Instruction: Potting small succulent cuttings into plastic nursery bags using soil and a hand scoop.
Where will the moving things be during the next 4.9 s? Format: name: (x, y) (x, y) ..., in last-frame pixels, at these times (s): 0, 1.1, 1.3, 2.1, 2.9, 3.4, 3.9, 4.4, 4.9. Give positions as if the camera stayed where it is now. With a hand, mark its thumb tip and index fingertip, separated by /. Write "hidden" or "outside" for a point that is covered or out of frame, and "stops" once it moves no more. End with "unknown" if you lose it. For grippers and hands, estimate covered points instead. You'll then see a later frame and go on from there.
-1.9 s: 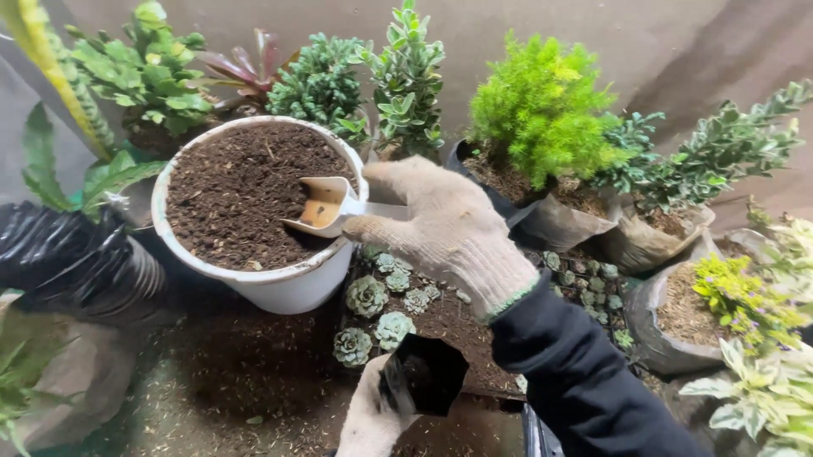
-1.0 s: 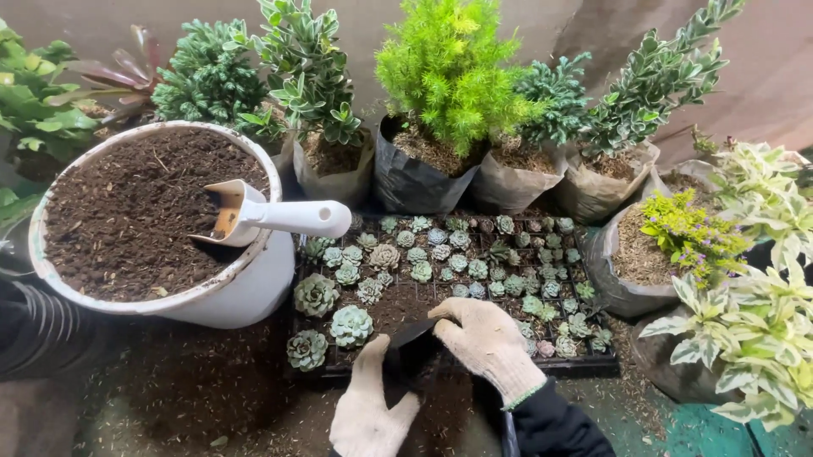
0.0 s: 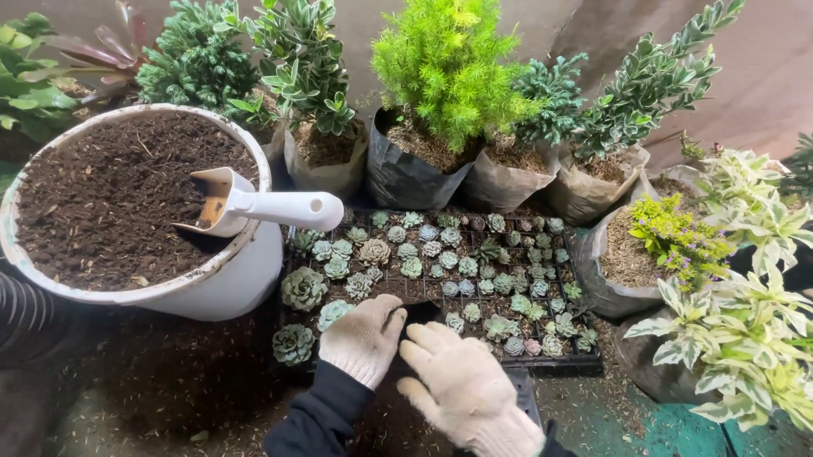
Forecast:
left hand: (399, 312)/(398, 317) (393, 320)/(395, 320) (395, 320)/(397, 319) (401, 312)/(392, 298) (389, 303)/(385, 299) (400, 298)/(396, 298) (405, 306)/(398, 307) (390, 306)/(393, 305) (385, 309)/(389, 296)
right hand: (401, 383)/(407, 354) (414, 378)/(408, 341) (416, 388)/(409, 342) (428, 353)/(438, 335) (427, 318)/(432, 314) (392, 365)/(402, 347) (399, 363)/(409, 341) (403, 367)/(406, 353) (417, 323)/(422, 312)

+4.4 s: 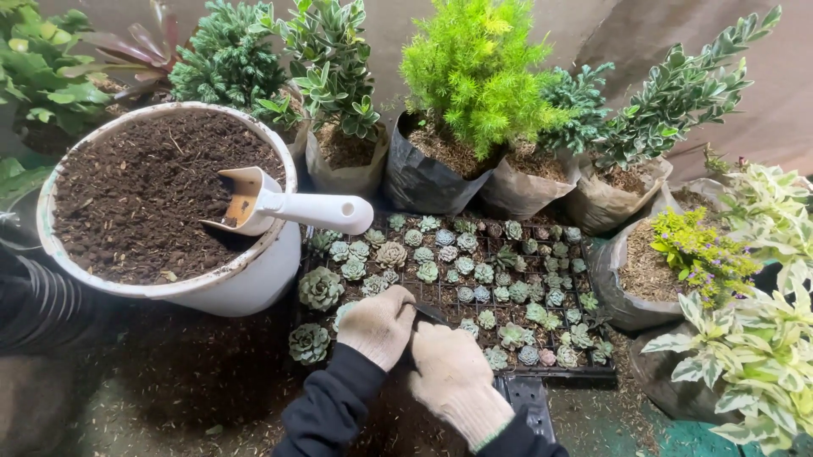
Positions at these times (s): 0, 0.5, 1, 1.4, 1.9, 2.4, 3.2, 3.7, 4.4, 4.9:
small black plastic nursery bag: (424, 319) (426, 331) (425, 319) (434, 320) (428, 317) (427, 325) (425, 330) (428, 342) (422, 334) (425, 333)
left hand: (407, 309)/(410, 308) (403, 311)/(407, 299) (412, 310)/(404, 290) (417, 310)/(419, 313) (416, 310)/(417, 309) (412, 314)/(412, 316) (423, 334)/(410, 300) (420, 331)/(416, 313) (403, 317)/(404, 309) (410, 317)/(406, 314)
right hand: (418, 371)/(421, 357) (436, 328)/(440, 317) (420, 345)/(417, 325) (420, 372)/(433, 337) (415, 373)/(421, 334) (425, 383)/(422, 361) (422, 337)/(443, 317) (443, 333)/(439, 327) (412, 380)/(424, 361) (416, 380)/(421, 346)

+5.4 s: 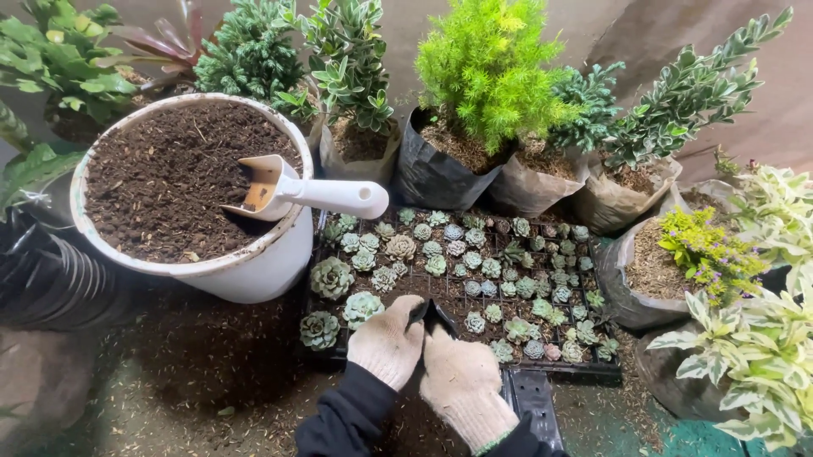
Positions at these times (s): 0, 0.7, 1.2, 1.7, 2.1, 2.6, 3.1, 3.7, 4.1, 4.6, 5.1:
left hand: (413, 320)/(420, 305) (414, 303)/(417, 302) (417, 306)/(419, 304) (409, 305)/(415, 302) (402, 307)/(408, 301) (422, 306)/(409, 282) (422, 319)/(415, 292) (419, 311)/(430, 312) (428, 310)/(427, 307) (422, 313)/(422, 302) (427, 306)/(423, 311)
right hand: (428, 368)/(427, 334) (418, 362)/(416, 325) (433, 364)/(434, 340) (419, 360)/(425, 336) (420, 354)/(421, 337) (450, 330)/(470, 296) (440, 314)/(448, 300) (446, 317)/(443, 316) (445, 317)/(445, 302) (450, 316)/(455, 293) (432, 375)/(443, 341)

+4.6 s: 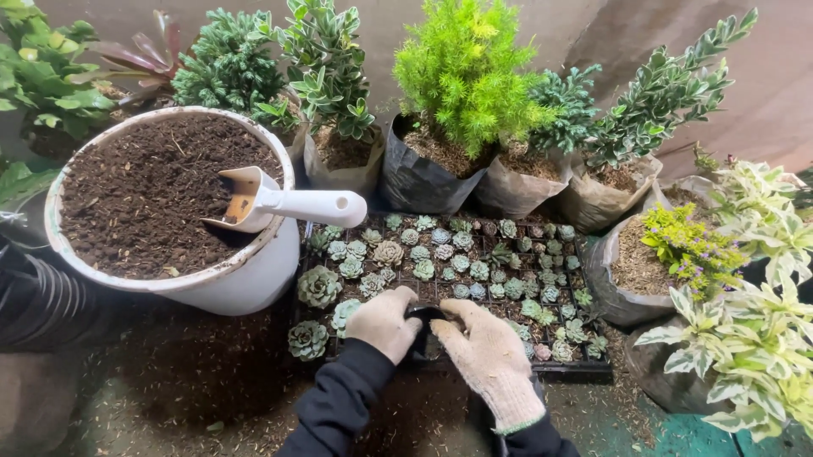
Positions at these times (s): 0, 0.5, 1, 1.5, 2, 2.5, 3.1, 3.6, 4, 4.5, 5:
small black plastic nursery bag: (427, 330) (432, 318) (427, 319) (430, 328) (430, 325) (430, 321) (430, 324) (422, 329) (415, 323) stops
left hand: (412, 319)/(412, 308) (416, 312)/(412, 318) (410, 308)/(407, 315) (432, 327)/(412, 298) (434, 334)/(416, 309) (425, 321)/(421, 309) (418, 314)/(415, 302) (398, 325)/(394, 313) (398, 320)/(402, 308) (404, 326)/(403, 311) (408, 321)/(405, 310)
right hand: (438, 321)/(443, 298) (423, 381)/(433, 347) (420, 368)/(429, 351) (457, 333)/(460, 327) (443, 326)/(443, 327) (444, 328)/(441, 328) (445, 325)/(445, 327) (430, 325)/(441, 304) (423, 339)/(424, 314) (420, 332)/(416, 315) (415, 327)/(416, 306)

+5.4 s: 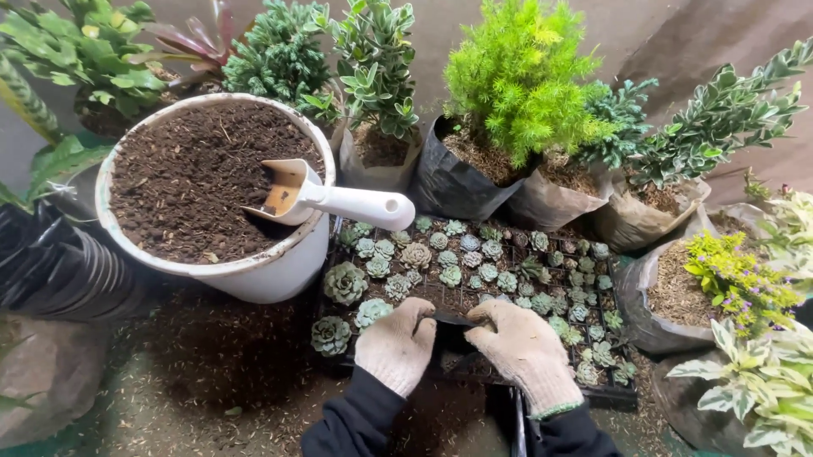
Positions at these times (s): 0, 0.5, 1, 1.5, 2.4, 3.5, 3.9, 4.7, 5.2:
white plastic hand scoop: (313, 196) (313, 196) (313, 196) (296, 194) (266, 157) (302, 189) (292, 188) (315, 179) (306, 198)
small black plastic nursery bag: (453, 340) (454, 339) (423, 355) stops
left hand: (425, 322)/(432, 315) (442, 316)/(432, 314) (395, 295)/(394, 301) (155, 167)/(137, 142) (208, 175)/(129, 129) (246, 185)/(216, 142) (220, 176)/(203, 146) (196, 182)/(181, 131) (222, 179)/(211, 149)
right hand: (474, 332)/(471, 320) (458, 311)/(462, 309) (484, 264)/(482, 242) (305, 205)/(317, 191) (331, 164)/(310, 160) (321, 234)/(332, 202) (315, 228)/(312, 193) (326, 240)/(346, 206) (330, 250)/(343, 217)

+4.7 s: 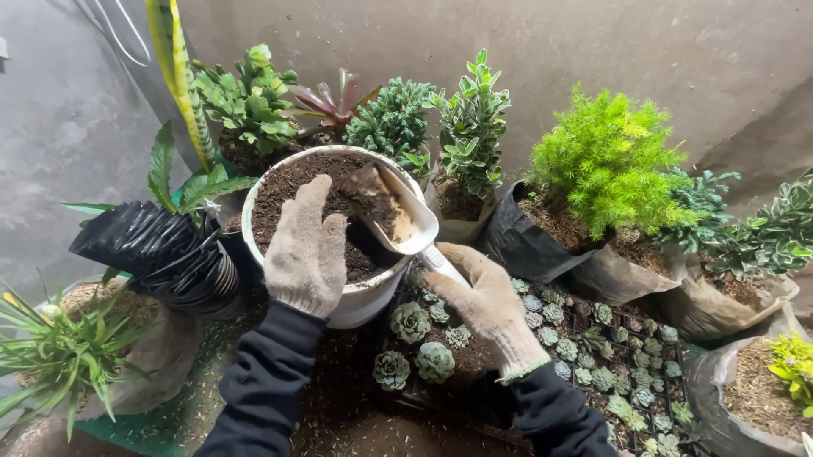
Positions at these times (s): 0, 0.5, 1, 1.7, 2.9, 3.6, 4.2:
white plastic hand scoop: (409, 225) (397, 240) (416, 250) (419, 260) (604, 444) (578, 430) (589, 424)
small black plastic nursery bag: (490, 400) (490, 400) (490, 400) (490, 400) (502, 392) (503, 383) (507, 386)
left hand: (336, 217)/(329, 177) (343, 216)/(336, 191) (343, 222)/(342, 204) (344, 233)/(356, 232) (493, 382)/(475, 355) (492, 386)/(495, 368) (494, 385)/(496, 364)
right hand: (421, 279)/(436, 252) (420, 289)/(430, 261) (443, 299)/(451, 272) (445, 311)/(455, 283) outside outside/(607, 444) outside/(636, 450)

